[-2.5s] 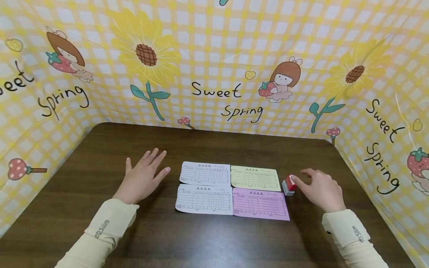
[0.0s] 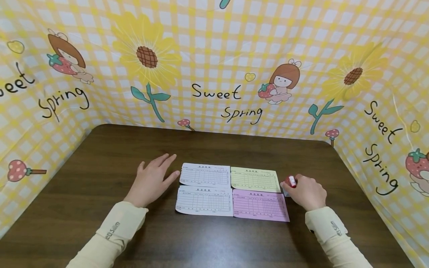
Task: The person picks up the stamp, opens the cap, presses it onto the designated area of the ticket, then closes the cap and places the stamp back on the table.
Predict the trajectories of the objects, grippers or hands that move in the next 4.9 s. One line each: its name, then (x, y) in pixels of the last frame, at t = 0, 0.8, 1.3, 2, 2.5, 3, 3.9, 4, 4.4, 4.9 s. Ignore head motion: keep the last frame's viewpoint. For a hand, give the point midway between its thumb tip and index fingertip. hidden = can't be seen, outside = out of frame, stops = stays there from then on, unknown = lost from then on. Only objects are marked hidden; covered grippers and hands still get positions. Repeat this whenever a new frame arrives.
red and grey stamp: (290, 184) (290, 184) (290, 183) (292, 181) (290, 178) (290, 176) (287, 175) (287, 175) (285, 175) (282, 175)
pale blue stamp cap: (286, 194) (286, 195) (286, 194) (287, 191) (284, 186) (283, 185) (281, 184) (281, 183) (279, 182) (275, 182)
right hand: (281, 183) (282, 184) (282, 184) (284, 181) (282, 178) (282, 176) (278, 175) (278, 175) (276, 175) (273, 174)

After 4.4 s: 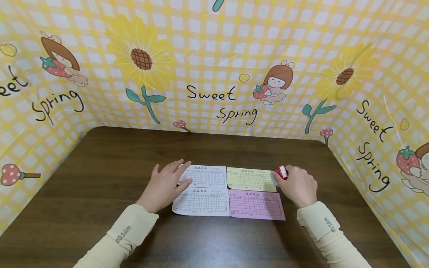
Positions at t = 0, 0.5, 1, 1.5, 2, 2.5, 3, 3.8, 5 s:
red and grey stamp: (280, 174) (277, 174) (274, 174) (272, 174) (271, 174) (269, 174) (267, 174) (261, 174) (254, 177)
pale blue stamp cap: (274, 182) (270, 181) (267, 181) (266, 181) (264, 180) (263, 180) (261, 180) (253, 180) (246, 183)
left hand: (184, 172) (186, 173) (188, 174) (191, 176) (194, 178) (196, 178) stops
right hand: (272, 174) (268, 174) (265, 174) (264, 173) (262, 174) (261, 173) (258, 174) (252, 174) (244, 176)

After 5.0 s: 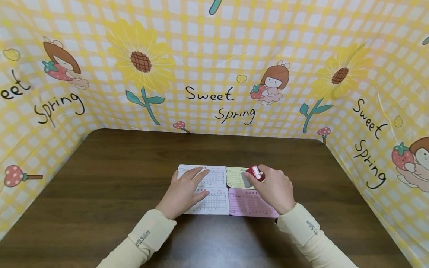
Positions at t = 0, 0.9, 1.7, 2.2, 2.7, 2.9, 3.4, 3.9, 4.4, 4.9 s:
red and grey stamp: (253, 175) (246, 177) (245, 176) (244, 176) (242, 176) stops
pale blue stamp cap: (245, 181) (238, 182) (236, 182) (235, 181) (233, 181) stops
right hand: (243, 175) (237, 176) (235, 176) (234, 176) (232, 176) stops

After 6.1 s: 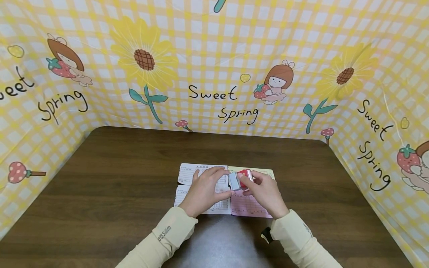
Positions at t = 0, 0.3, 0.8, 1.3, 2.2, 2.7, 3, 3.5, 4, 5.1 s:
red and grey stamp: (243, 179) (243, 179) (257, 173) (253, 176) stops
pale blue stamp cap: (231, 182) (231, 182) (216, 181) (208, 180) (203, 180) (200, 180) (196, 180) (193, 180) (189, 180) (183, 179)
left hand: (224, 182) (224, 182) (209, 182) (201, 181) (196, 180) (193, 180) (190, 180) (187, 180) (183, 180) (176, 179)
right hand: (231, 175) (231, 175) (245, 170) (242, 173) stops

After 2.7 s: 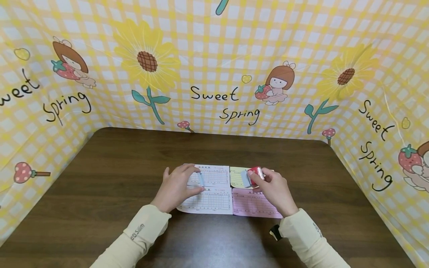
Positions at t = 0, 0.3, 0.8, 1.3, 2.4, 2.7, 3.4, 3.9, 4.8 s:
pale blue stamp cap: (202, 180) (199, 180) (195, 180) (191, 180) (185, 179) (182, 178) (176, 179) (172, 180) (167, 180)
left hand: (195, 180) (192, 180) (189, 180) (186, 180) (178, 179) (176, 178) (171, 180) (167, 180) (162, 182)

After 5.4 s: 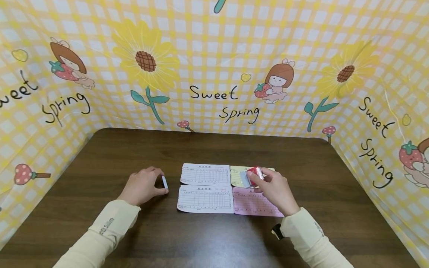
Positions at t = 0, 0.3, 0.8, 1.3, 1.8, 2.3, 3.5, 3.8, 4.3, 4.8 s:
left hand: (160, 184) (160, 185) (160, 185) (162, 186) (165, 186) (166, 187) (166, 187) (166, 187) (167, 187) (169, 185)

